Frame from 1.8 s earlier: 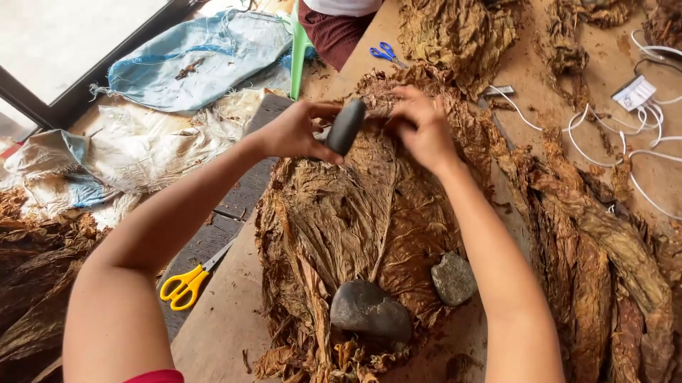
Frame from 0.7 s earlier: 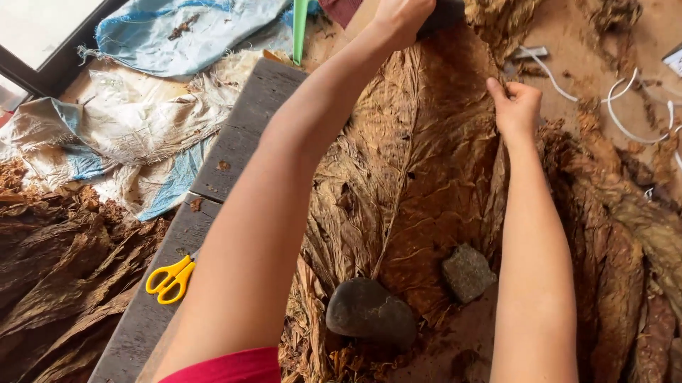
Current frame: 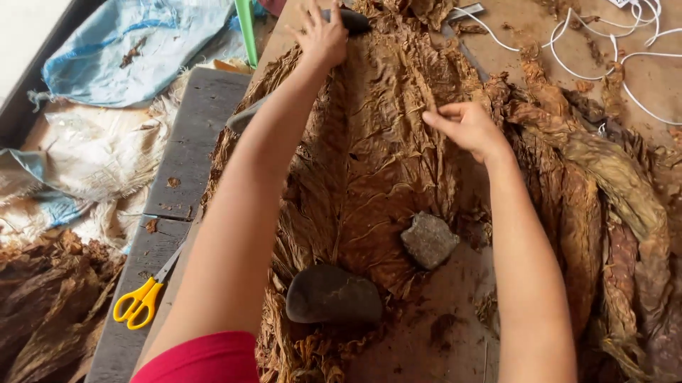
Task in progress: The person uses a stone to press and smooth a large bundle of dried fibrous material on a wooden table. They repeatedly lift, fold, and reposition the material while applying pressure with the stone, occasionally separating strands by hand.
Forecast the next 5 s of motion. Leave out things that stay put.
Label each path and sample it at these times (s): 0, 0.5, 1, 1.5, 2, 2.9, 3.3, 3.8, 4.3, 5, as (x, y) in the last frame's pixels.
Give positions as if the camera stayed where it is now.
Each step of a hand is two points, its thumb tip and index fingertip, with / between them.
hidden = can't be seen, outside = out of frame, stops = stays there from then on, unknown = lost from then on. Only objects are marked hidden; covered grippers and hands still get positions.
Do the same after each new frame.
large smooth dark stone: (334, 296) (334, 296) (334, 296) (334, 296) (334, 296) (328, 274) (316, 262) (307, 258) stops
rough angular grey stone: (429, 240) (435, 244) (436, 147) (437, 138) stops
broad reddish-brown tobacco leaf: (357, 160) (348, 145) (348, 141) (355, 154) (355, 154) (319, 169) (338, 151) (349, 151) stops
left hand: (340, 33)/(341, 1) (418, 273)/(452, 222) (436, 171)/(450, 130) (389, 108)/(380, 73) (317, 148)/(316, 128) (281, 238)/(286, 238) (270, 237)/(282, 238) (289, 173)/(302, 139) (306, 177)/(291, 132) (295, 173)/(283, 135)
right hand: (423, 111)/(433, 111) (448, 116)/(446, 122) (461, 120)/(461, 124) (402, 205)/(401, 167) (407, 220)/(420, 187) (333, 302)/(333, 244) (312, 297)/(306, 242) (366, 179)/(369, 148) (364, 190)/(391, 156) (368, 218)/(396, 175)

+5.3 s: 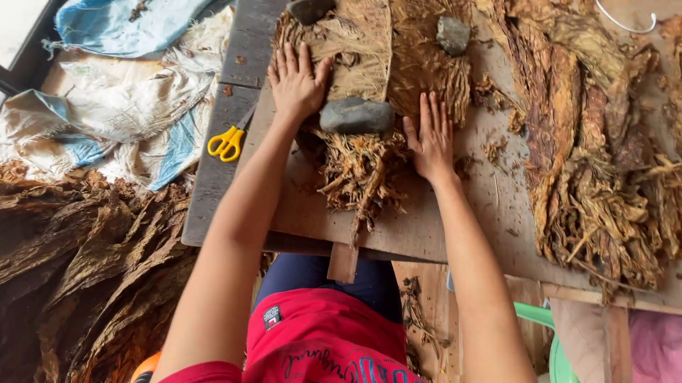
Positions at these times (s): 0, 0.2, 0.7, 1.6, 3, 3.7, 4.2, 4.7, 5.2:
long olive-tan tobacco leaf: (602, 64) (602, 64) (602, 64) (602, 64) (602, 64) (601, 49) (564, 12) outside outside
left hand: (328, 57)/(303, 39) (321, 92)/(311, 61) (342, 149)/(351, 148) (299, 74)/(324, 67) (311, 15)/(321, 7) (374, 56)/(372, 28) (370, 51)/(369, 25) (446, 73)/(454, 11) (425, 99)/(415, 103)
right hand: (407, 120)/(424, 91) (421, 145)/(429, 115) (396, 150)/(391, 149) (450, 135)/(445, 96) (454, 48)/(454, 45) (555, 55)/(587, 39) unknown

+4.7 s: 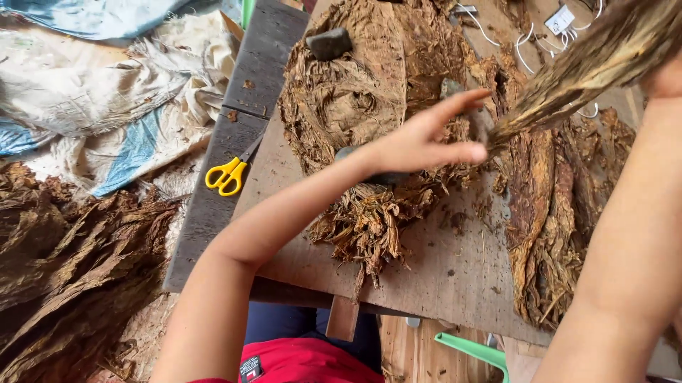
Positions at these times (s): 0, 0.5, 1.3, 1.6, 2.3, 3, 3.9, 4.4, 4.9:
long olive-tan tobacco leaf: (521, 57) (489, 4) (384, 82) (399, 87) (422, 72) (421, 40) (396, 69) (395, 85) (413, 86)
thin tobacco leaf stem: hidden hidden hidden hidden hidden hidden (385, 159) (390, 174) (380, 124)
left hand: (484, 153)/(490, 96) (468, 177)/(450, 173) (372, 69)/(352, 39) (365, 68)/(372, 54) (366, 62)/(375, 49) (322, 45)/(337, 14) (352, 113)/(357, 108) (372, 178)/(387, 172) (408, 141)/(414, 135)

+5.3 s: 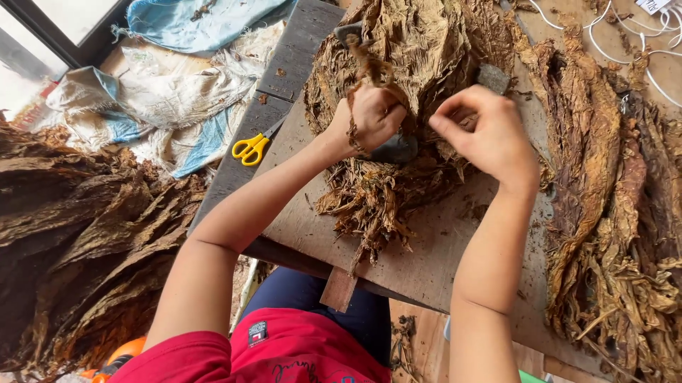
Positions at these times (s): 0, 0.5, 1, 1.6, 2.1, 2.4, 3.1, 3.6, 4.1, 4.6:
large smooth dark stone: (390, 149) (390, 149) (390, 149) (390, 149) (390, 149) (390, 149) (379, 134) (508, 143) (393, 137) (388, 143)
long olive-tan tobacco leaf: (421, 48) (430, 44) (427, 49) (424, 66) (408, 66) (408, 66) (408, 39) (402, 53) (399, 40) (398, 29)
thin tobacco leaf stem: (368, 74) (385, 72) (394, 73) (265, 130) hidden hidden hidden hidden hidden hidden
left hand: (399, 106)/(401, 117) (416, 68)/(405, 85) (419, 84)/(421, 94) (255, 116)/(261, 90) (281, 175)/(290, 165) (383, 98)/(372, 93) (413, 78)/(414, 62) (404, 149)/(385, 102) (364, 139)/(366, 117) (346, 71)/(343, 78)
right hand: (426, 130)/(429, 116) (412, 94)/(412, 88) (392, 154)/(393, 99) (397, 128)/(391, 126) (439, 137)/(429, 103) (445, 147)/(444, 136) (371, 155)/(391, 137) (522, 167)/(473, 119) (388, 158)/(392, 120) (381, 90)/(381, 77)

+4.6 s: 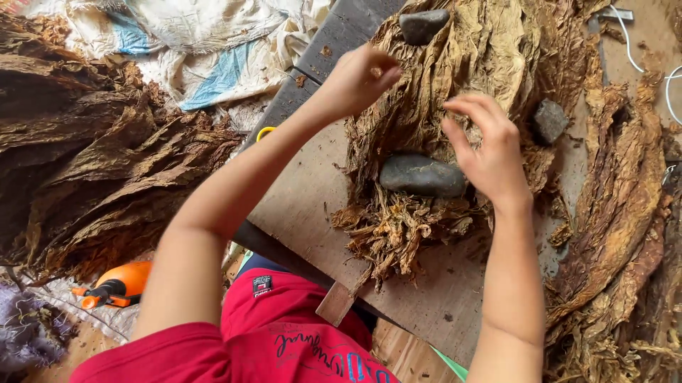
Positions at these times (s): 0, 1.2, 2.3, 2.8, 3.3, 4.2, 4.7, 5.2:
long olive-tan tobacco leaf: (480, 64) (470, 57) (458, 79) (468, 69) (464, 69) (452, 77) (468, 70) (466, 81)
left hand: (400, 79)/(395, 85) (399, 72)/(406, 41) (364, 142)/(390, 90) (384, 19)/(392, 15) (430, 2)/outside (407, 16)/(432, 6) (456, 70)/(464, 68) (442, 88)/(467, 76)
right hand: (437, 128)/(440, 107) (419, 72)/(461, 43) (409, 187)/(417, 148) (554, 69)/(561, 59) (525, 48)/(538, 39) (510, 44)/(536, 14) (482, 63)/(480, 56) (407, 54)/(417, 19)

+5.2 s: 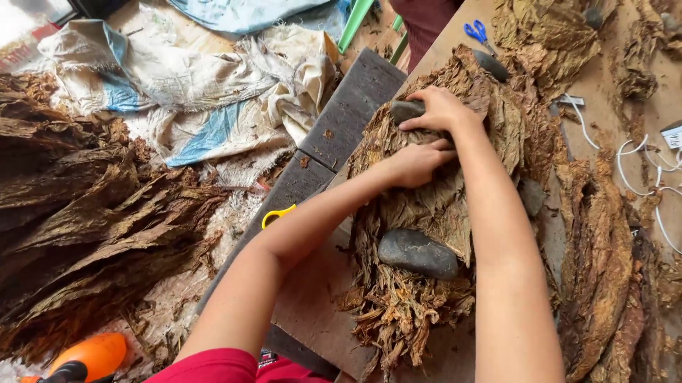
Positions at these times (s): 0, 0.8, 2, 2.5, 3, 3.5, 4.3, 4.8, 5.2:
rough angular grey stone: (532, 195) (532, 195) (532, 195) hidden hidden hidden (610, 196) (530, 207) (526, 215)
small oblong dark stone: (407, 111) (392, 112) (385, 111) stops
long olive-tan tobacco leaf: (453, 160) (454, 147) (458, 120) (464, 138) (476, 164) (461, 163) (456, 158) (448, 152) (441, 152)
left hand: (433, 167)/(454, 157) (377, 136)/(394, 87) (500, 158)/(508, 132) (495, 162)/(487, 139) (505, 228)/(510, 220) (564, 234)/(562, 251) (589, 222)/(598, 185) (506, 223)/(535, 194) (512, 230)/(522, 204)
right hand: (400, 136)/(406, 106) (379, 129)/(394, 102) (525, 111)/(554, 105) (534, 180)/(537, 183) (554, 210)/(568, 207) (514, 205)/(511, 199) (519, 207)/(527, 194) (529, 224)/(551, 196) (527, 225)/(540, 207)

